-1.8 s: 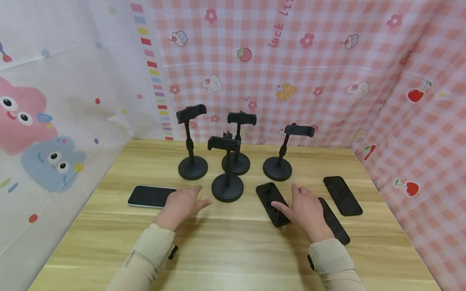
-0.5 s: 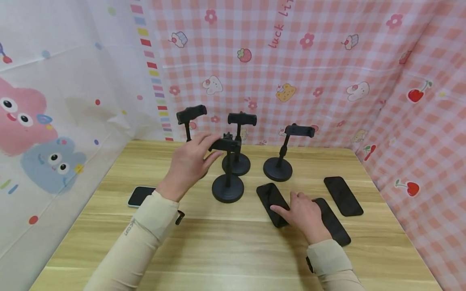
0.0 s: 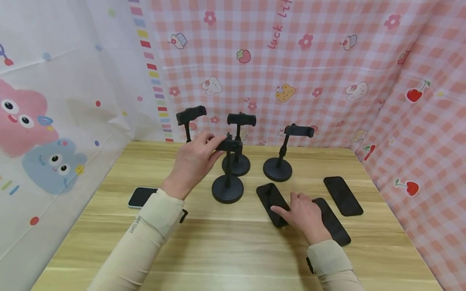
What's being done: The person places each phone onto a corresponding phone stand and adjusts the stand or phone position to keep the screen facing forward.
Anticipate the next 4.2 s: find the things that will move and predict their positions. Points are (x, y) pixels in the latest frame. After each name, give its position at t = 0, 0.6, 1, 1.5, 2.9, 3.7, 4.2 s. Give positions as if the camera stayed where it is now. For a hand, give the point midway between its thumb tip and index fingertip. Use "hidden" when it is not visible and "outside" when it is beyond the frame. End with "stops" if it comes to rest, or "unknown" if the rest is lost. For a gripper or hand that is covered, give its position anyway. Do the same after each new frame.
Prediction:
left hand: (225, 146) (234, 144) (235, 145) (237, 145) (236, 141) (234, 140) (232, 142)
right hand: (279, 199) (279, 200) (278, 201) (275, 204) (275, 210) stops

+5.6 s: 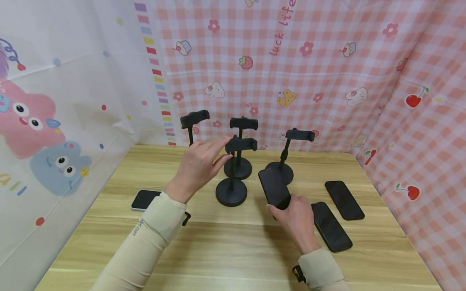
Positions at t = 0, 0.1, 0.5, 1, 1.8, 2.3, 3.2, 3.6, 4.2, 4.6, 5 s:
black smartphone: (275, 188) (275, 187) (277, 175) (279, 161) (262, 149) (250, 148) (241, 145) (243, 143) stops
right hand: (276, 201) (276, 198) (276, 188) (274, 175) (255, 164) (245, 162) (237, 159) (239, 157) (241, 156) stops

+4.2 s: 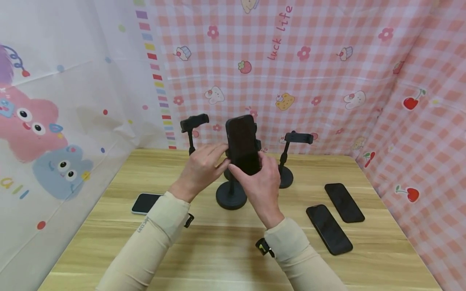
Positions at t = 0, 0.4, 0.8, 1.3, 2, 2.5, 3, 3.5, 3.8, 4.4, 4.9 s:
black smartphone: (243, 146) (243, 147) (244, 145) (244, 146) (240, 145) (228, 146) (223, 145) stops
left hand: (229, 153) (228, 153) (229, 153) (235, 153) (228, 153) (218, 149) stops
right hand: (240, 159) (240, 159) (242, 158) (241, 159) (247, 140) (235, 144) (231, 143) stops

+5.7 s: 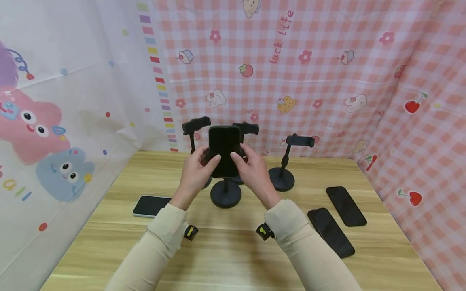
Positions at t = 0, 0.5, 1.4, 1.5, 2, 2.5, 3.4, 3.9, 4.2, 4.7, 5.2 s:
left hand: (218, 153) (218, 154) (218, 165) (217, 167) (215, 177) (220, 193) (224, 205) (219, 209) stops
right hand: (231, 149) (231, 151) (235, 159) (236, 161) (247, 170) (261, 180) (280, 183) (305, 150) (301, 138) (293, 141) (291, 143)

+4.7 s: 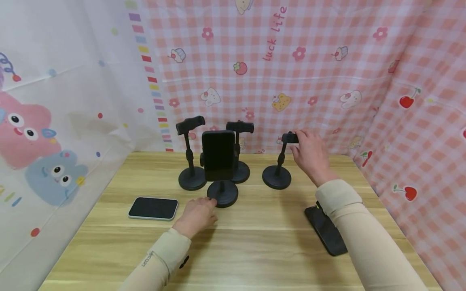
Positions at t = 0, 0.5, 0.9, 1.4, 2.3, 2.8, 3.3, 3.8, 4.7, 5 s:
black phone stand with blue-gray clamp: (281, 159) (281, 160) (277, 163) (270, 170) stops
left hand: (214, 211) (214, 211) (216, 211) (217, 212) (220, 212) stops
right hand: (288, 139) (286, 141) (281, 145) (274, 151) (274, 154) (274, 154) (274, 152) (281, 151) (307, 185) (311, 195)

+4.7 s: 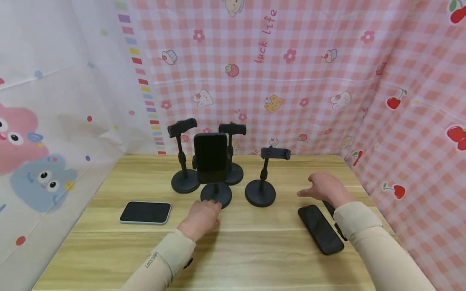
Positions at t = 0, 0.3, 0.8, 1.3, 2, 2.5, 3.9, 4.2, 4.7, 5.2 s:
black smartphone: (320, 229) (320, 229) (320, 229) (320, 229) (317, 226) (318, 226) (317, 227) (317, 227) (315, 226) (311, 213)
left hand: (217, 213) (217, 213) (217, 214) (218, 215) (219, 216) (219, 216) (226, 216) (227, 216) (232, 213) (238, 204)
right hand: (299, 186) (303, 195) (306, 211) (310, 227) (316, 233) (316, 235) (315, 235) (315, 235) (314, 232) (310, 225)

